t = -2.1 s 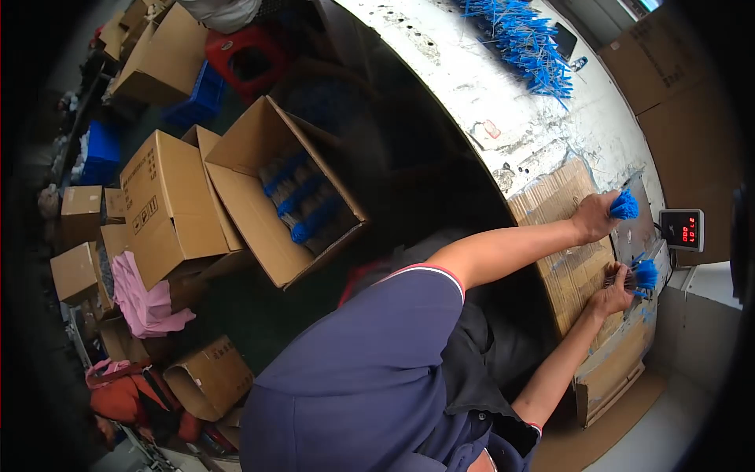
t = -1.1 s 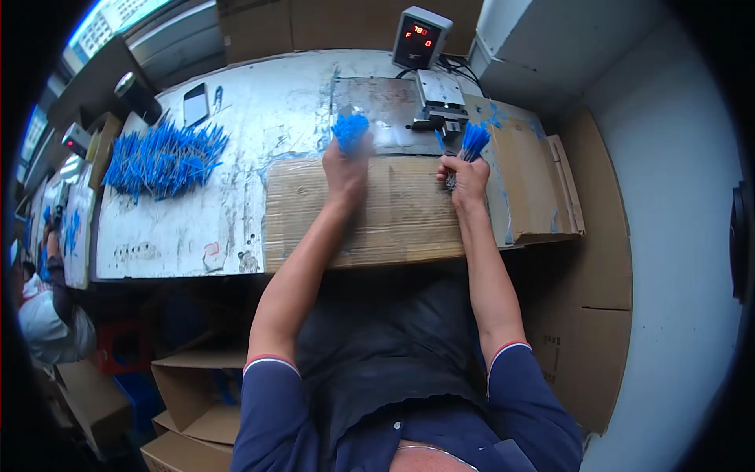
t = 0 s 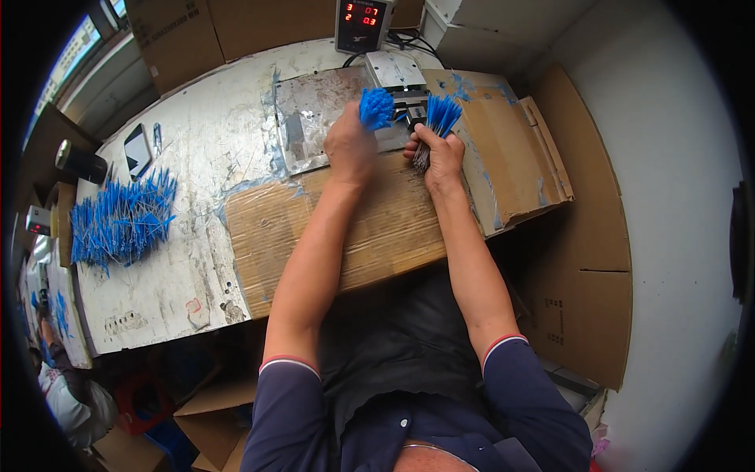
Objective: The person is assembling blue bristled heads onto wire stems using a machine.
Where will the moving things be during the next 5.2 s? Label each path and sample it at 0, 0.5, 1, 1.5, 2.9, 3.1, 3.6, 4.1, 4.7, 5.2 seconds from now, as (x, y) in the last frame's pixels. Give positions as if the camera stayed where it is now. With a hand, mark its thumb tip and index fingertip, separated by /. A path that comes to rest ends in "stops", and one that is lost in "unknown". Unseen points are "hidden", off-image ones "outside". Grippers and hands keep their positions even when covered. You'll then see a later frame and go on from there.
bundle of blue-tipped wire stems: (374, 112) (388, 113) (375, 108) (365, 104) (346, 103) (346, 102) (384, 111) (390, 114) (357, 103) (379, 109)
bundle of blue-tipped wire stems: (438, 125) (436, 131) (435, 132) (417, 136) (436, 130) (437, 130) (437, 129) (437, 129) (428, 118) (432, 126)
left hand: (363, 117)/(363, 109) (368, 128)/(372, 119) (367, 124)/(363, 118) (388, 116)/(381, 114) (359, 104)/(357, 103) (359, 105)/(353, 103) (372, 124)/(370, 117) (375, 126)/(373, 122) (353, 120)/(349, 116) (368, 124)/(361, 118)
right hand: (419, 128)/(420, 131) (420, 134)/(423, 130) (416, 138)/(419, 131) (400, 147)/(405, 143) (415, 133)/(419, 136) (415, 134)/(419, 136) (414, 133)/(421, 132) (411, 139)/(421, 136) (403, 131)/(414, 130) (417, 128)/(420, 127)

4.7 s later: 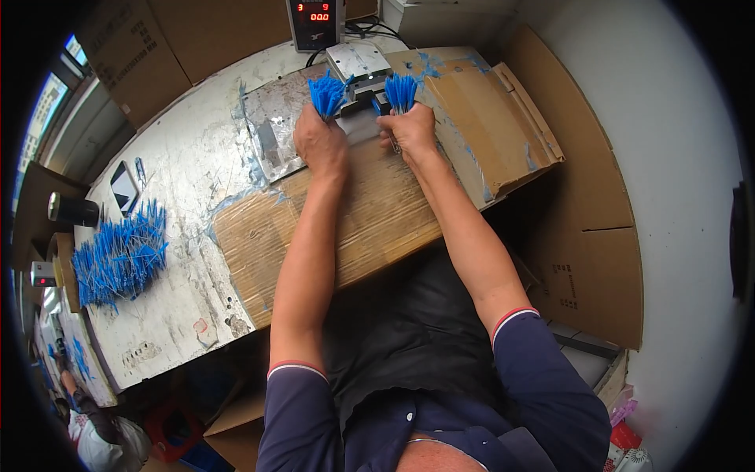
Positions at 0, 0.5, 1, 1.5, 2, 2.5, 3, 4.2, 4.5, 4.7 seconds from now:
bundle of blue-tipped wire stems: (327, 99) (349, 101) (354, 102) (334, 98) (335, 98) (351, 99) (360, 103) (303, 102) (270, 137) (221, 235)
bundle of blue-tipped wire stems: (400, 101) (405, 109) (410, 113) (406, 110) (402, 104) (410, 112) (411, 114) (403, 120) (395, 121) (411, 114)
left hand: (325, 117)/(321, 114) (341, 118)/(334, 114) (343, 117)/(338, 114) (332, 116)/(327, 114) (332, 109)/(325, 108) (344, 116)/(336, 113) (348, 119)/(342, 115) (333, 102)/(337, 113) (298, 129)/(304, 136) (242, 218)/(249, 219)
right hand: (377, 119)/(388, 116) (390, 113)/(393, 112) (395, 116)/(397, 116) (384, 123)/(392, 121) (382, 114)/(387, 117) (392, 116)/(395, 116) (387, 124)/(392, 125) (385, 123)/(387, 122) (378, 124)/(380, 127) (393, 114)/(394, 118)

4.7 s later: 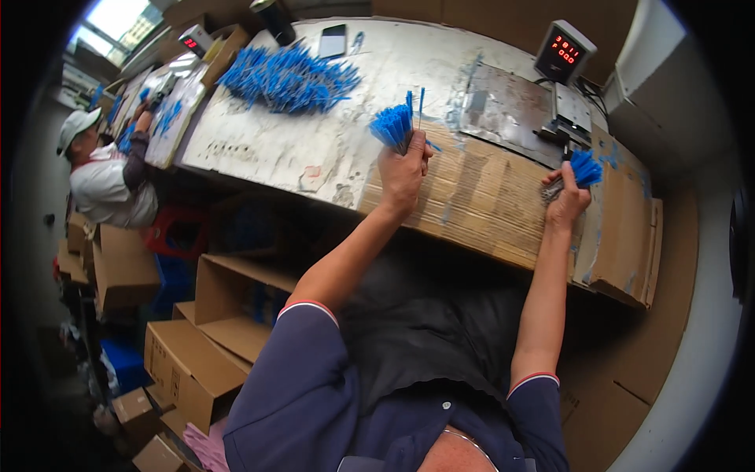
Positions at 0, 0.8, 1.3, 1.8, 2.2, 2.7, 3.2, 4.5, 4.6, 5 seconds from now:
bundle of blue-tipped wire stems: (395, 130) (200, 225) (303, 174) (472, 117) (509, 104) (539, 124) (547, 134) stops
left hand: (421, 133)/(424, 139) (212, 219)/(220, 222) (322, 176)/(324, 171) (488, 132)/(490, 128) (522, 116)/(522, 113) (528, 129)/(526, 124) (531, 138)/(531, 132) stops

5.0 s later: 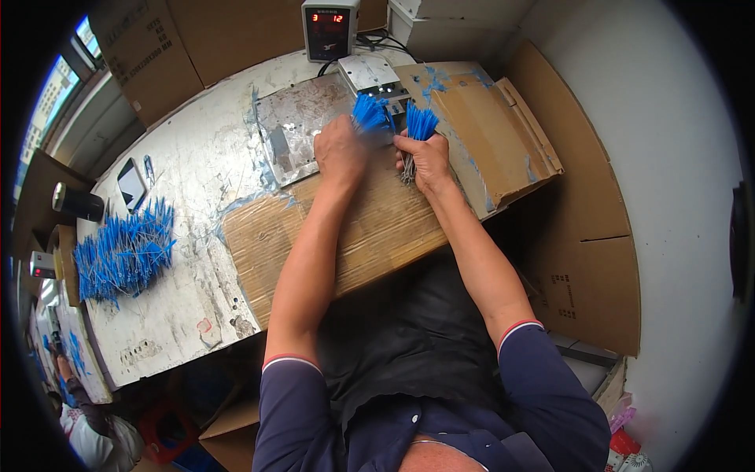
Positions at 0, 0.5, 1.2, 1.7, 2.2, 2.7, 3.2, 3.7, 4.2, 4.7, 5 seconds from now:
bundle of blue-tipped wire stems: (368, 114) (343, 109) (364, 112) (347, 108) (352, 110) (365, 115) (344, 108) (339, 106) (362, 112) (368, 116) (340, 104)
bundle of blue-tipped wire stems: (419, 132) (408, 121) (415, 129) (413, 122) (411, 120) (412, 127) (413, 120) (413, 117) (413, 126) (417, 130) (414, 117)
left hand: (352, 132)/(350, 124) (339, 123)/(333, 121) (351, 132)/(346, 124) (340, 129)/(338, 126) (345, 126)/(340, 123) (351, 132)/(347, 125) (339, 132)/(337, 127) (337, 124)/(331, 119) (353, 131)/(345, 124) (353, 132)/(348, 126) (338, 124)/(336, 118)
right hand: (397, 136)/(402, 135) (387, 128)/(393, 129) (395, 134)/(399, 134) (392, 133)/(395, 133) (390, 126)/(396, 128) (391, 136)/(396, 136) (394, 132)/(396, 134) (389, 123)/(392, 127) (394, 122)/(397, 129) (393, 133)/(397, 135) (388, 126)/(395, 128)

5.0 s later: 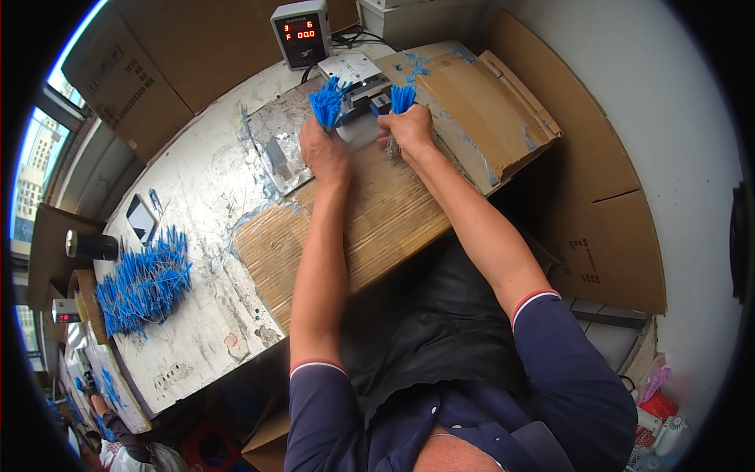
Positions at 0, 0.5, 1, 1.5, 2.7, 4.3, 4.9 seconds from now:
bundle of blue-tipped wire stems: (327, 106) (333, 107) (344, 109) (350, 109) (311, 113) (341, 108) (354, 108)
bundle of blue-tipped wire stems: (401, 105) (399, 101) (405, 114) (403, 116) (384, 123) (402, 118) (409, 121)
left hand: (328, 126)/(325, 120) (332, 127)/(326, 123) (341, 129)/(335, 122) (343, 128)/(337, 123) (331, 118)/(329, 116) (340, 124)/(332, 118) (346, 128)/(340, 123)
right hand: (378, 118)/(385, 120) (376, 110)/(380, 114) (389, 113)/(395, 119) (385, 117)/(390, 123) (368, 131)/(366, 134) (386, 121)/(389, 121) (388, 124)/(392, 124)

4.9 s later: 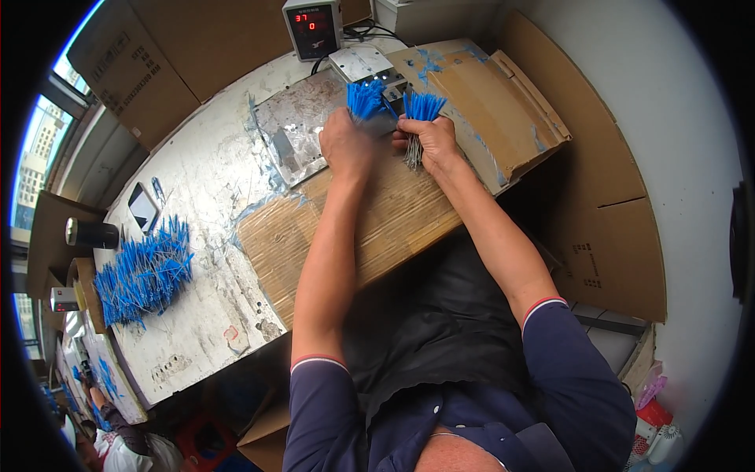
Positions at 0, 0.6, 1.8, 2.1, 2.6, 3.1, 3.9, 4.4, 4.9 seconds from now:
bundle of blue-tipped wire stems: (365, 101) (332, 99) (360, 101) (335, 99) (344, 101) (349, 100) (340, 99) (361, 100) (365, 103)
bundle of blue-tipped wire stems: (420, 117) (412, 103) (417, 114) (411, 107) (414, 108) (414, 115) (408, 102) (416, 110) (417, 116)
left hand: (356, 122)/(350, 117) (337, 112)/(331, 110) (352, 122)/(347, 119) (339, 117)/(335, 112) (345, 120)/(340, 114) (348, 117)/(344, 110) (340, 117)/(334, 116) (356, 121)/(348, 118) (353, 125)/(349, 120)
right hand: (399, 119)/(402, 119) (390, 114)/(395, 115) (393, 117)/(399, 117) (389, 114)/(394, 112) (396, 111)/(398, 110) (394, 115)/(398, 119) (386, 109)/(393, 112) (391, 110)/(398, 114) (392, 123)/(400, 121)

